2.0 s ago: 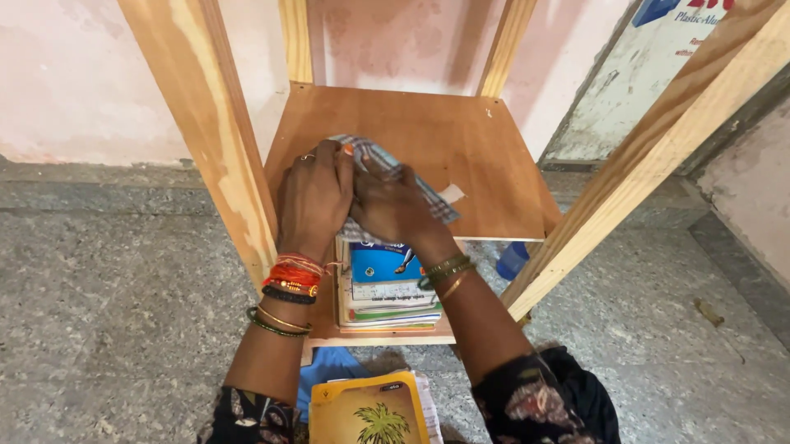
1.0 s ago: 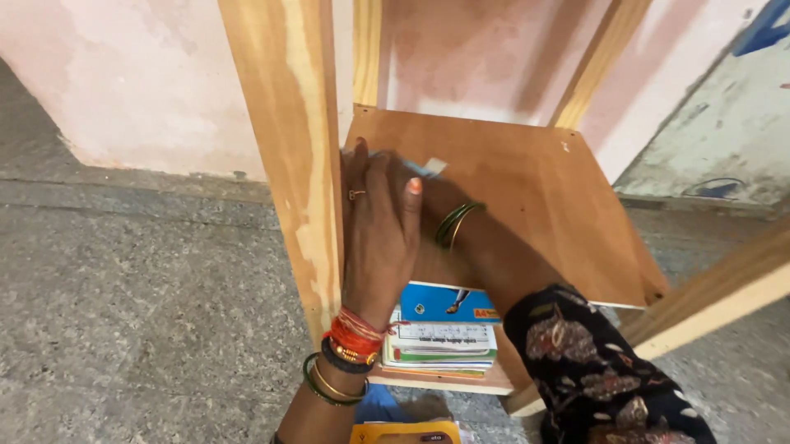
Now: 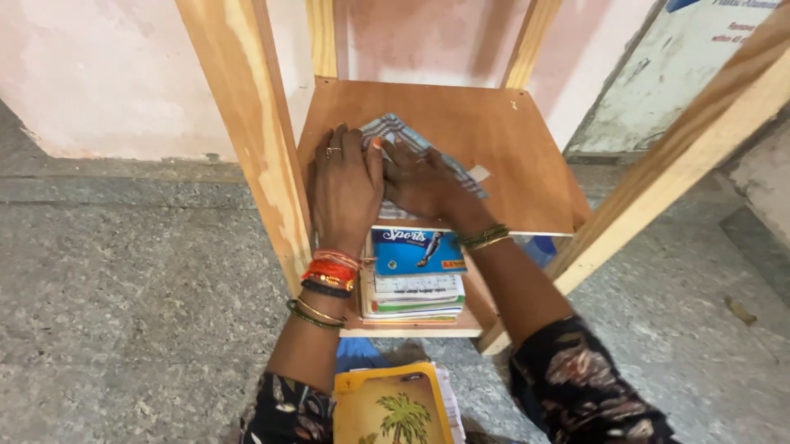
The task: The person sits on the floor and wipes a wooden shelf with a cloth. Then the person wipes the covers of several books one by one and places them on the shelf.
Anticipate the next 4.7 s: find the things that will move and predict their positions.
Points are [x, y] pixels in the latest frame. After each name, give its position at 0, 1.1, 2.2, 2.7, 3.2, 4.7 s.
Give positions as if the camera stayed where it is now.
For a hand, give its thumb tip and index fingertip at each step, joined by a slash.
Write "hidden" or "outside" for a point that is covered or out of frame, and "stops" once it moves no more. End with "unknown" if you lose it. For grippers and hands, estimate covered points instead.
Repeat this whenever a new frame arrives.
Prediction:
blue-grey checked cloth: [407, 163] [720, 81] [788, 115] [553, 275] [575, 247] [463, 222]
left hand: [376, 140]/[355, 129] [438, 213]/[421, 190] [435, 211]/[423, 184] [433, 210]/[420, 186] [433, 197]/[421, 184] [423, 179]/[419, 138]
right hand: [371, 186]/[370, 149] [737, 75]/[740, 29] [766, 74]/[767, 45] [562, 308]/[540, 295] [570, 283]/[561, 260] [473, 200]/[472, 164]

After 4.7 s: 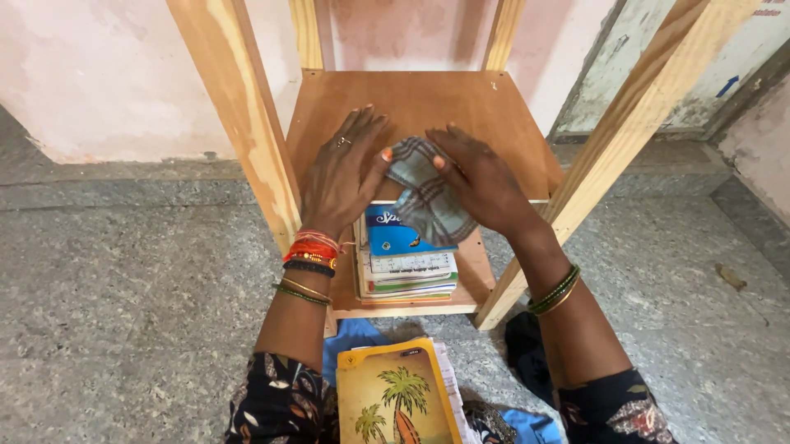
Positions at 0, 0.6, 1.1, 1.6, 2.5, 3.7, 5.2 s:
blue-grey checked cloth: [427, 189] [419, 193] [421, 188] [344, 189] [274, 79] hidden [435, 155]
left hand: [387, 152]/[382, 116] [395, 159]/[392, 131] [457, 191]/[435, 168] [343, 202]/[317, 165] [283, 120]/[280, 73] unknown
right hand: [433, 167]/[431, 136] [444, 146]/[458, 122] [459, 154]/[479, 140] [453, 160]/[475, 144] [460, 159]/[471, 151] [453, 162]/[466, 153] [469, 164]/[474, 148]

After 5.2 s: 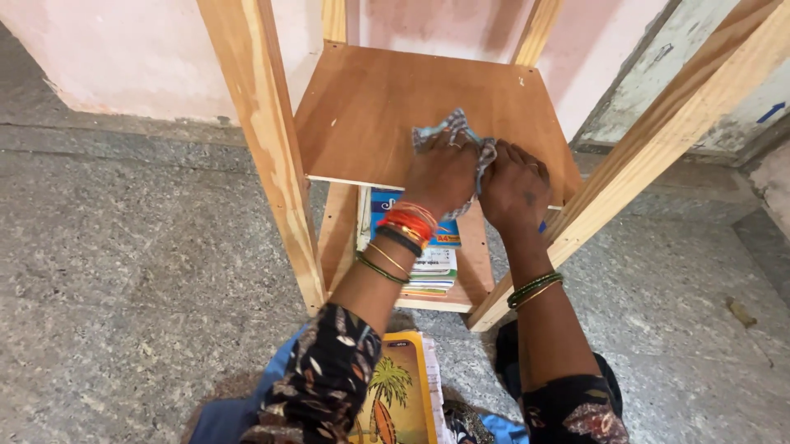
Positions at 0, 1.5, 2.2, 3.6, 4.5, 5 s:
blue-grey checked cloth: [453, 146] [344, 118] [446, 141] [408, 162] [412, 151] [400, 128]
left hand: [468, 162]/[466, 145] [373, 118]/[330, 88] [462, 157]/[461, 129] [434, 189]/[414, 134] [433, 148]/[422, 125] [441, 138]/[413, 112]
right hand: [489, 159]/[496, 143] [486, 150]/[501, 140] [490, 144]/[526, 109] [521, 139]/[547, 109] [510, 142]/[530, 117] [525, 138]/[548, 112]

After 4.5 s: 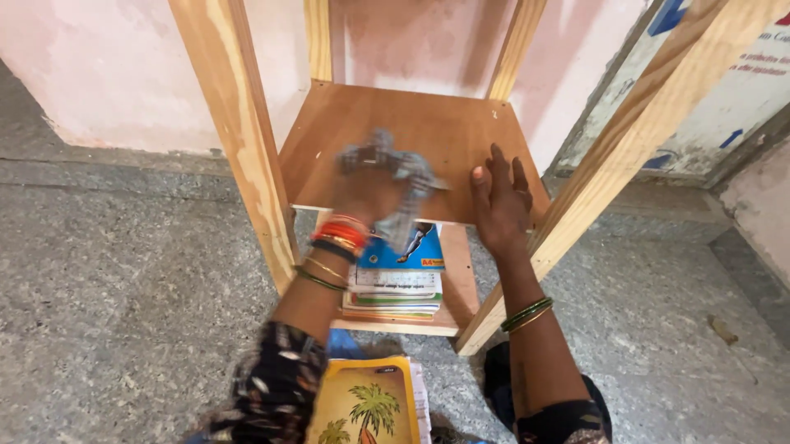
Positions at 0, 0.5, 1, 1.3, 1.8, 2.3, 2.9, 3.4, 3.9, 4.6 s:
blue-grey checked cloth: [390, 180] [378, 159] [449, 165] [345, 161] [423, 154] [369, 153] [435, 143] [496, 173] [336, 185] [366, 156]
left hand: [409, 177]/[399, 156] [417, 167]/[391, 144] [486, 191]/[480, 166] [378, 156]/[350, 134] [445, 173]/[439, 144] [397, 155]/[375, 131] [471, 156]/[439, 131] [515, 200]/[520, 170] [364, 188]/[334, 168] [393, 159]/[368, 135]
right hand: [476, 171]/[495, 148] [488, 167]/[510, 143] [493, 167]/[512, 143] [462, 178]/[488, 158] [452, 176]/[478, 141] [464, 174]/[498, 145] [478, 167]/[521, 141] [504, 173]/[542, 144] [492, 166]/[517, 148] [479, 167]/[510, 150]

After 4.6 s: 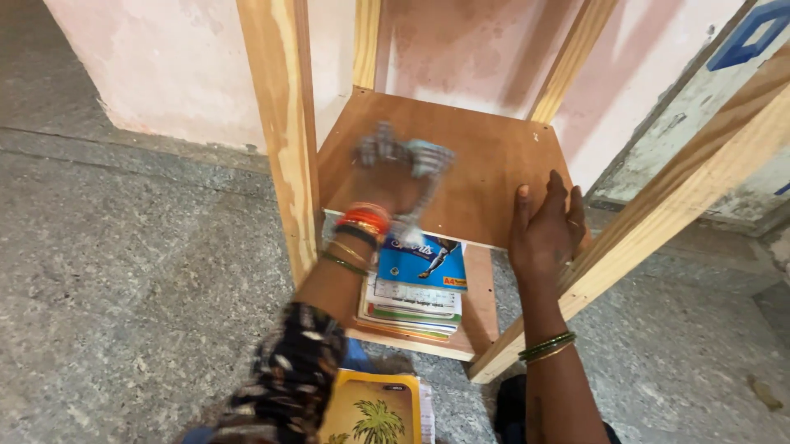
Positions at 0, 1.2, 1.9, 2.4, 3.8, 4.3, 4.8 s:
blue-grey checked cloth: [402, 168] [384, 159] [554, 191] [421, 200] [368, 345] outside outside
yellow palm tree notebook: [373, 425] [373, 425] [373, 425] [373, 425] [373, 425] outside outside
left hand: [430, 173]/[405, 147] [420, 161]/[388, 132] [566, 227]/[577, 198] [442, 233]/[424, 186] [365, 375]/[357, 326] outside/[317, 427] outside
right hand: [521, 190]/[555, 175] [537, 192]/[567, 174] [564, 207]/[604, 172] [554, 196]/[573, 175] [460, 354]/[491, 328] outside/[362, 430] outside

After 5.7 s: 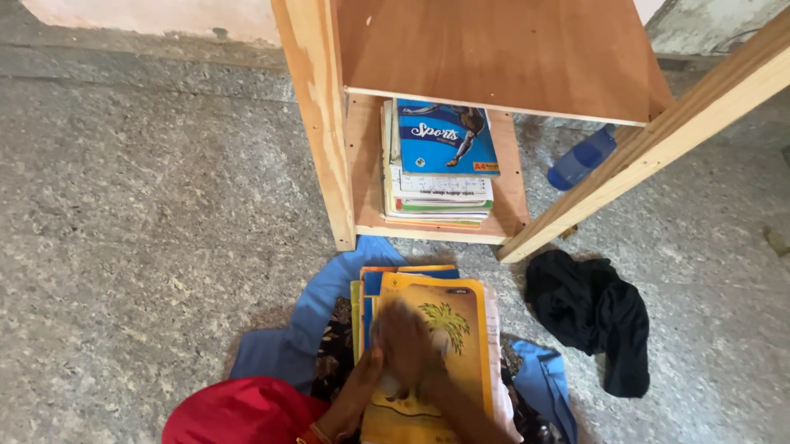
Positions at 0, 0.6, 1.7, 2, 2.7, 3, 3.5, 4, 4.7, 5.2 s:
blue-grey checked cloth: [410, 348] [417, 414] [539, 371] [405, 342] [443, 289] [412, 353] [445, 325] [447, 288] [401, 390] hidden
yellow palm tree notebook: [432, 364] [430, 363] [428, 355] [421, 348] [424, 346] [424, 343] [422, 341] [422, 340] [428, 343] [478, 305]
left hand: [380, 354]/[384, 345] [387, 373]/[389, 345] [388, 335]/[385, 316] [375, 325]/[379, 315] [379, 326]/[378, 310] [376, 327]/[378, 313] [380, 324]/[381, 312] [383, 329]/[377, 308] [378, 330]/[379, 311] [431, 345]/[435, 325]
right hand: [386, 344]/[388, 314] [398, 400]/[400, 369] [510, 384]/[514, 354] [401, 371]/[383, 334] [421, 299]/[433, 273] [396, 359]/[399, 328] [424, 339]/[423, 304] [423, 294]/[435, 279] [368, 388]/[371, 369] [513, 339]/[527, 315]

